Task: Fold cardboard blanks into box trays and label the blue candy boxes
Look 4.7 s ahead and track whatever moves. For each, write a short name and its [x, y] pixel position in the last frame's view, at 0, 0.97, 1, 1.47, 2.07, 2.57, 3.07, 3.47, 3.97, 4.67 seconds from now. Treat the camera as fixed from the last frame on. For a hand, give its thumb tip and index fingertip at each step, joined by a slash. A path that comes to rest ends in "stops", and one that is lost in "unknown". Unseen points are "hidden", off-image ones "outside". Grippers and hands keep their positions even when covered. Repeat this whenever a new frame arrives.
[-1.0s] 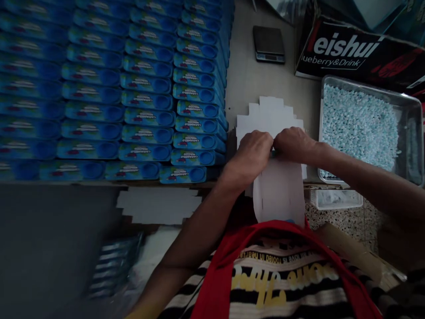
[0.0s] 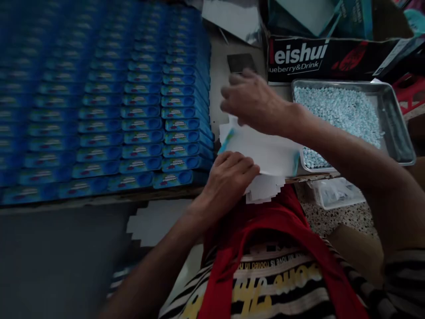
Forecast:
white and teal cardboard tray blank: [262, 151] [251, 146] [252, 146] [255, 148] [261, 154] [258, 152] [259, 153] [269, 149] outside outside
white and teal cardboard tray blank: [264, 184] [264, 184] [264, 184] [264, 184] [264, 184] [264, 184] [264, 184] [264, 184] [264, 184] [260, 150]
left hand: [254, 167]/[258, 176] [256, 165]/[251, 166] [257, 165]/[250, 166] [254, 165]/[251, 166] [266, 147]/[270, 146] [255, 155]/[250, 157] [260, 168]/[256, 167] [257, 153]/[250, 141] [251, 119]/[244, 107] [245, 113]/[242, 105]
right hand: [238, 101]/[232, 98] [265, 162]/[266, 158] [264, 163]/[267, 160] [261, 162]/[266, 160] [280, 160]/[275, 161] [274, 163]/[269, 160] [267, 164]/[271, 165] [295, 151]/[280, 152] [274, 75]/[272, 55] [276, 129]/[276, 114]

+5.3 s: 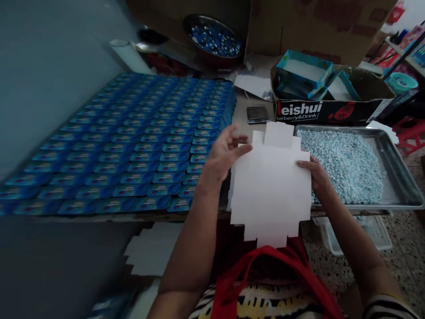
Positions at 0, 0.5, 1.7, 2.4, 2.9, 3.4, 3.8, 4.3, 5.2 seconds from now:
white and teal cardboard tray blank: hidden [260, 207] [266, 182] [260, 190] [251, 190] [250, 189] [249, 203] [252, 196] [268, 188]
left hand: [254, 147]/[247, 128] [251, 190]/[257, 163] [264, 158]/[257, 154] [261, 175]/[264, 167] [262, 178]/[258, 164] [223, 222]/[216, 206] [248, 209]/[235, 200] [246, 198]/[243, 173] [258, 174]/[263, 177]
right hand: [296, 164]/[296, 154] [285, 180]/[281, 165] [283, 170]/[280, 153] [273, 164]/[273, 172] unknown

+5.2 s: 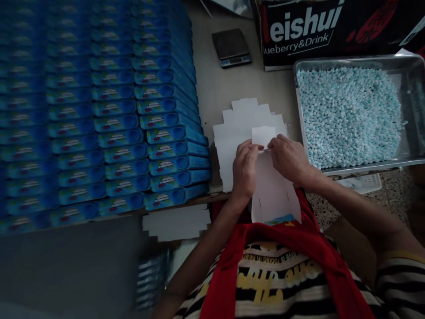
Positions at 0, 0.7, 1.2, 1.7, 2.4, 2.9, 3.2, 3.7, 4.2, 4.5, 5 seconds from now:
white and teal cardboard tray blank: [274, 180] [273, 187] [276, 188] [262, 160] [254, 152] [255, 151] [264, 165] [261, 153] [256, 154] [261, 153] [285, 118]
left hand: [254, 147]/[261, 149] [256, 157]/[256, 147] [255, 162]/[254, 143] [255, 178]/[260, 180] [258, 178]/[255, 171] [258, 171]/[253, 170] [243, 167]/[248, 174] [256, 169]/[253, 164] [260, 173]/[257, 169] [261, 170]/[259, 167] [249, 167]/[252, 161]

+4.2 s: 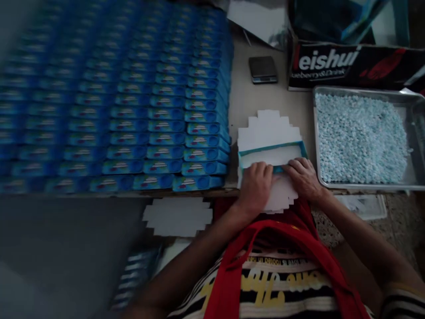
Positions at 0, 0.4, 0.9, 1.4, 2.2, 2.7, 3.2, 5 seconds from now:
white and teal cardboard tray blank: [273, 159] [277, 158] [304, 130] outside [403, 2] stops
white and teal cardboard tray blank: [267, 131] [267, 131] [267, 131] [267, 131] [288, 175] [285, 179] [278, 181] [288, 186]
left hand: [275, 175]/[272, 172] [275, 173]/[273, 171] [270, 166]/[274, 161] [273, 129]/[267, 113] [269, 131]/[273, 118] [266, 159]/[269, 140] [261, 156]/[268, 138] [271, 148]/[268, 150]
right hand: [291, 174]/[283, 170] [283, 172]/[287, 174] [332, 144]/[311, 140] [348, 70]/[342, 66] [320, 143]/[320, 127] [300, 157]/[295, 142] [295, 153]/[282, 139] [275, 151]/[273, 150]

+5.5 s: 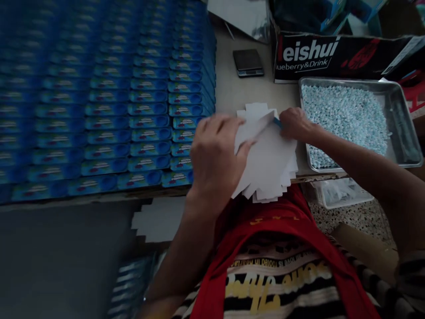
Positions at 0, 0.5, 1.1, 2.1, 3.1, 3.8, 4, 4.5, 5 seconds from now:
white and teal cardboard tray blank: [264, 155] [271, 149] [275, 163] [282, 172] [282, 169] [281, 170] [282, 169] [278, 170] [279, 173]
left hand: [256, 141]/[252, 128] [252, 155]/[241, 146] [253, 151]/[254, 133] [268, 155]/[274, 147] [263, 148]/[270, 140] [263, 154]/[262, 126] [263, 156]/[268, 132] [274, 134]/[266, 134] [267, 137]/[261, 139]
right hand: [288, 132]/[284, 124] [310, 163]/[317, 159] [285, 140]/[278, 130] [289, 144]/[289, 135] [296, 149]/[290, 136] [298, 148]/[291, 138] [301, 150]/[295, 140] [293, 142]/[292, 143] [292, 145]/[291, 146]

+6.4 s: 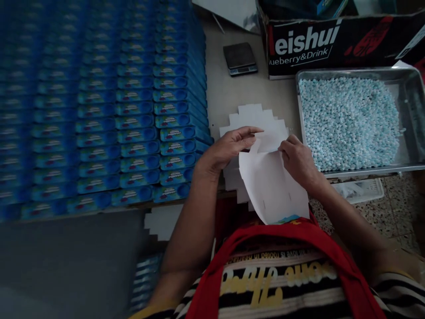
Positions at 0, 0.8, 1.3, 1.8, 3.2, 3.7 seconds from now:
white and teal cardboard tray blank: [274, 179] [274, 182] [274, 187] [273, 187] [278, 187] [277, 186]
left hand: [259, 137]/[265, 134] [253, 154]/[260, 144] [253, 161]/[261, 160] [261, 159]/[261, 150] [259, 150]/[263, 149] [260, 150]/[259, 144]
right hand: [285, 149]/[279, 153] [281, 149]/[273, 152] [277, 153]/[277, 158] [275, 156]/[272, 148] [270, 151]/[271, 149] [270, 149]/[269, 150]

